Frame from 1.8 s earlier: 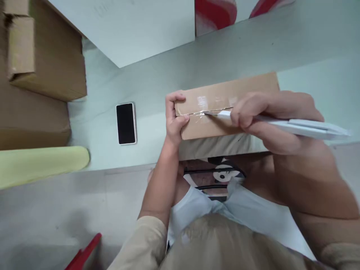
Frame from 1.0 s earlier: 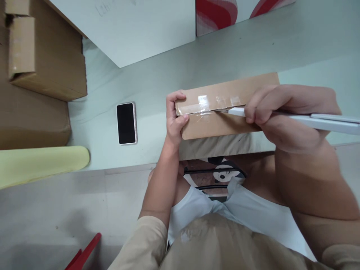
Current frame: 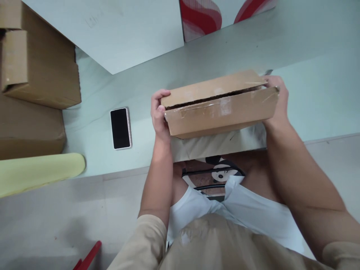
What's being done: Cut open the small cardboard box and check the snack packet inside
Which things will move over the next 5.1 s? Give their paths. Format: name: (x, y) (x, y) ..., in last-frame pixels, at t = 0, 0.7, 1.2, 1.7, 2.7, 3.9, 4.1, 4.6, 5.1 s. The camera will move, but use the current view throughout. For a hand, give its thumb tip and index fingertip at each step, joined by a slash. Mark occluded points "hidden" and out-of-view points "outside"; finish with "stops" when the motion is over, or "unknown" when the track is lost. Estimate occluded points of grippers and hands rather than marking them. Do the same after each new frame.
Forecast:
small brown cardboard box: (218, 106) (211, 100) (213, 103) (211, 109) (209, 125) (219, 90) stops
yellow snack box: hidden (205, 108) (205, 108) (205, 108) (212, 124) (189, 176) (186, 174) (180, 159) (226, 86)
left hand: (156, 106)/(168, 94) (155, 112)/(168, 111) (149, 116)/(161, 118) (127, 122)/(142, 120) (203, 131)/(204, 120) (180, 167)/(177, 146) (180, 166)/(179, 145) (165, 183)/(165, 166) unknown
right hand: (249, 87)/(249, 88) (268, 124)/(244, 105) unknown

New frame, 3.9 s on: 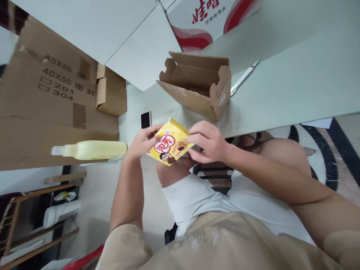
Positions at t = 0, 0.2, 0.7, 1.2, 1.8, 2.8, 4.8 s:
yellow snack box: (170, 143) (171, 144) (174, 139) (191, 86) outside hidden hidden
left hand: (166, 138)/(170, 129) (165, 137)/(170, 128) (165, 155)/(170, 148) unknown
right hand: (188, 149)/(184, 139) (180, 145)/(179, 126) (184, 139)/(190, 125) unknown

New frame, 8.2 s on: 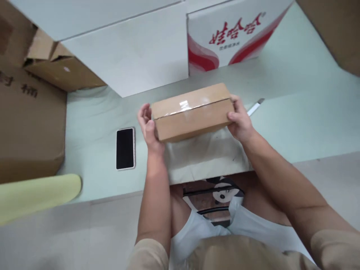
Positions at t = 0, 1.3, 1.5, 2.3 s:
white utility knife: (254, 108) (264, 115) (256, 125) (242, 138)
small brown cardboard box: (192, 113) (198, 123) stops
left hand: (149, 122)/(146, 108) (173, 135)/(163, 117) stops
right hand: (227, 114)/(217, 101) (271, 110)/(242, 111) (239, 129)/(224, 125) (217, 133)/(211, 138)

